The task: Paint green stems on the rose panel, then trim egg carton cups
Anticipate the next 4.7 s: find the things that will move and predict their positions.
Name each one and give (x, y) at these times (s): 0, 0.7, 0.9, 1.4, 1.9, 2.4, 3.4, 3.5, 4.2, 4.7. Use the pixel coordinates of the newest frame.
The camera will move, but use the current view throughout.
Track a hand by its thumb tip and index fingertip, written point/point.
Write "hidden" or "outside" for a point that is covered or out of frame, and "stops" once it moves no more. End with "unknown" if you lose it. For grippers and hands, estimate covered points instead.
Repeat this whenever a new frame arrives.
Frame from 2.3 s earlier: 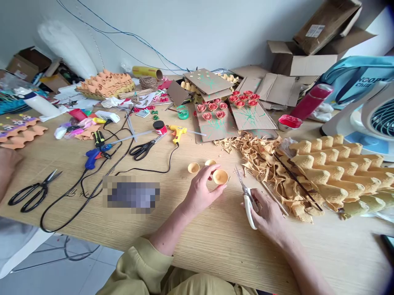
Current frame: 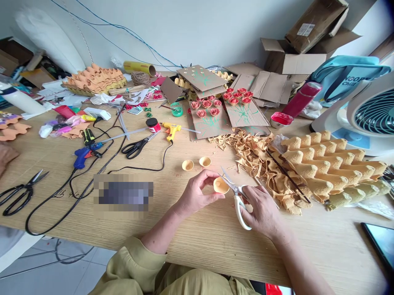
white-handled scissors: (238, 195) (240, 198) (239, 196) (241, 199) (246, 195) (250, 197) (258, 188) (265, 185) (255, 190) (235, 198)
yellow egg carton cup: (221, 185) (220, 184) (222, 188) (219, 185) (219, 181) (217, 179) (212, 186) (214, 185) (213, 185) (214, 181)
left hand: (225, 199)/(220, 179) (219, 192)/(218, 177) (220, 196)/(220, 181) (216, 188)/(219, 178) (217, 189)/(222, 174) (220, 189)/(222, 173) (215, 196)/(218, 178) (215, 197)/(216, 178) (216, 196)/(216, 181) (220, 191)/(213, 178)
right hand: (236, 203)/(244, 204) (240, 204)/(250, 211) (237, 205)/(247, 208) (240, 204)/(250, 212) (241, 203)/(244, 208) (248, 204)/(246, 211) (263, 189)/(251, 198) (274, 185)/(255, 195) (260, 194)/(246, 200) (233, 205)/(241, 207)

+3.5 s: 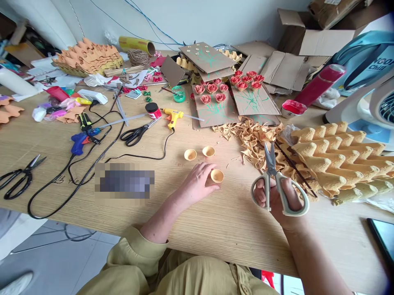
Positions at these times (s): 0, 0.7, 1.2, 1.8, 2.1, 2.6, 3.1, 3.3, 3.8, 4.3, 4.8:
white-handled scissors: (273, 178) (261, 182) (239, 189) (234, 188) (236, 188) (238, 191) (239, 190) (239, 189) (241, 191) stops
left hand: (218, 188)/(220, 168) (219, 186)/(219, 172) (223, 182)/(217, 169) (230, 183)/(215, 173) (230, 183)/(215, 173) (226, 185)/(217, 171) (226, 186)/(218, 172) (227, 188)/(219, 174) (224, 188)/(222, 172) (221, 185)/(220, 170) (223, 190)/(222, 175)
right hand: (283, 178)/(260, 188) (267, 187)/(251, 192) (237, 197)/(244, 199) (234, 197)/(240, 196) (236, 197)/(244, 201) (239, 198)/(249, 205) (240, 197)/(249, 204) (240, 197)/(247, 201) (242, 199)/(251, 205) stops

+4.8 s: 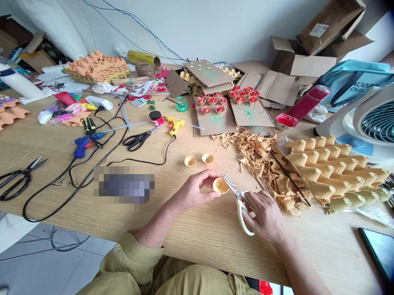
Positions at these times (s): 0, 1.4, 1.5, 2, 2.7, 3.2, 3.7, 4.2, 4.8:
white-handled scissors: (239, 198) (259, 189) (260, 188) (244, 196) (247, 188) (241, 194) (243, 190) (241, 187) (239, 188)
yellow egg carton cup: (220, 185) (215, 180) (214, 178) (213, 177) (224, 191) (211, 177) (207, 179) (207, 179) hidden
yellow egg carton cup: (207, 159) (207, 159) (207, 159) (207, 159) (207, 159) (207, 159) (207, 159) (209, 158) (216, 167)
left hand: (221, 196)/(221, 181) (218, 189)/(215, 177) (217, 187)/(216, 175) (215, 186)/(215, 171) (226, 202)/(225, 189) (213, 185)/(214, 174) (195, 170)/(196, 161) (206, 163)/(213, 154) (223, 176)/(221, 162)
right hand: (239, 206)/(249, 212) (258, 195)/(251, 200) (259, 194)/(250, 198) (242, 202)/(240, 209) (244, 195)/(239, 202) (239, 201)/(237, 208) (239, 197)/(238, 204) (238, 193)/(236, 200) (234, 196)/(234, 200)

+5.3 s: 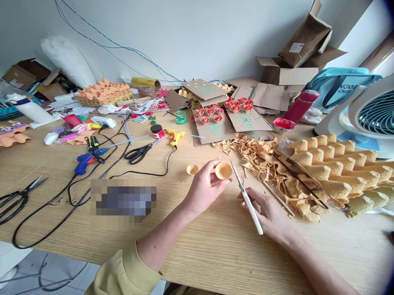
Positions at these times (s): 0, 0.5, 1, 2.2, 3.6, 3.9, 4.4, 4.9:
yellow egg carton cup: (223, 170) (225, 178) (225, 181) (226, 183) (230, 185) (230, 186) (228, 185) (227, 183)
left hand: (230, 182)/(226, 167) (237, 189)/(221, 173) (239, 190)/(219, 174) (245, 194)/(219, 175) (239, 201)/(229, 180) (239, 202)/(230, 181) (230, 201)/(228, 180) (228, 198)/(229, 175)
right hand: (240, 202)/(241, 205) (239, 204)/(245, 204) (239, 204)/(245, 203) (242, 206)/(254, 211) (249, 205)/(257, 206) (250, 205)/(257, 206) (250, 206)/(261, 212) (251, 206)/(260, 211)

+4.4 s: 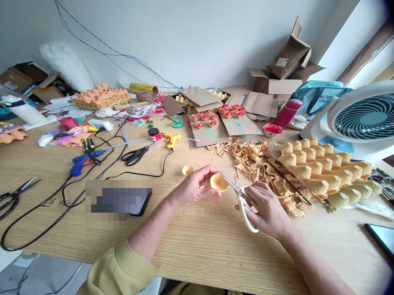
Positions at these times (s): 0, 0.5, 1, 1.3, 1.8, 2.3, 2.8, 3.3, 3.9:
white-handled scissors: (241, 195) (241, 195) (241, 197) (240, 198) (240, 201) (241, 203) (240, 204) (244, 191) (242, 187)
yellow egg carton cup: (219, 182) (218, 181) (221, 187) (218, 188) (214, 191) (213, 193) (216, 198) (214, 190) (195, 166)
left hand: (221, 196)/(220, 179) (219, 194)/(221, 174) (221, 198)/(226, 181) (217, 199)/(224, 181) (214, 201)/(222, 186) (211, 202)/(222, 189) (213, 210)/(223, 197) (213, 203)/(223, 184) (203, 172)/(199, 161)
right hand: (241, 203)/(250, 208) (242, 203)/(249, 207) (241, 205)/(249, 208) (241, 207)/(250, 211) (240, 209)/(251, 215) (241, 210)/(252, 215) (242, 213)/(250, 217) (243, 199)/(253, 203) (241, 197)/(250, 201)

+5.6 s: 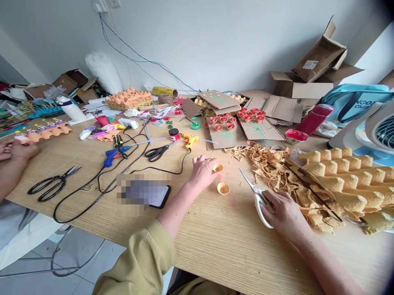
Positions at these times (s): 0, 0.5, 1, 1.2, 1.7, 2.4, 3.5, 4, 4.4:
white-handled scissors: (257, 194) (260, 192) (261, 194) (259, 196) (264, 191) (262, 207) (252, 211) stops
yellow egg carton cup: (223, 188) (223, 188) (224, 189) (226, 188) (227, 181) (236, 183) (232, 175) stops
left hand: (220, 173)/(219, 164) (206, 161)/(208, 156) (228, 199)/(230, 183) (230, 196)/(233, 184) (232, 190)/(236, 177) (237, 187)/(241, 175) (234, 184)/(235, 170) stops
right hand: (257, 202)/(266, 208) (259, 200)/(268, 207) (260, 202)/(270, 209) (258, 203)/(268, 210) (262, 201)/(273, 209) (259, 215)/(251, 217) (248, 219)/(250, 228) stops

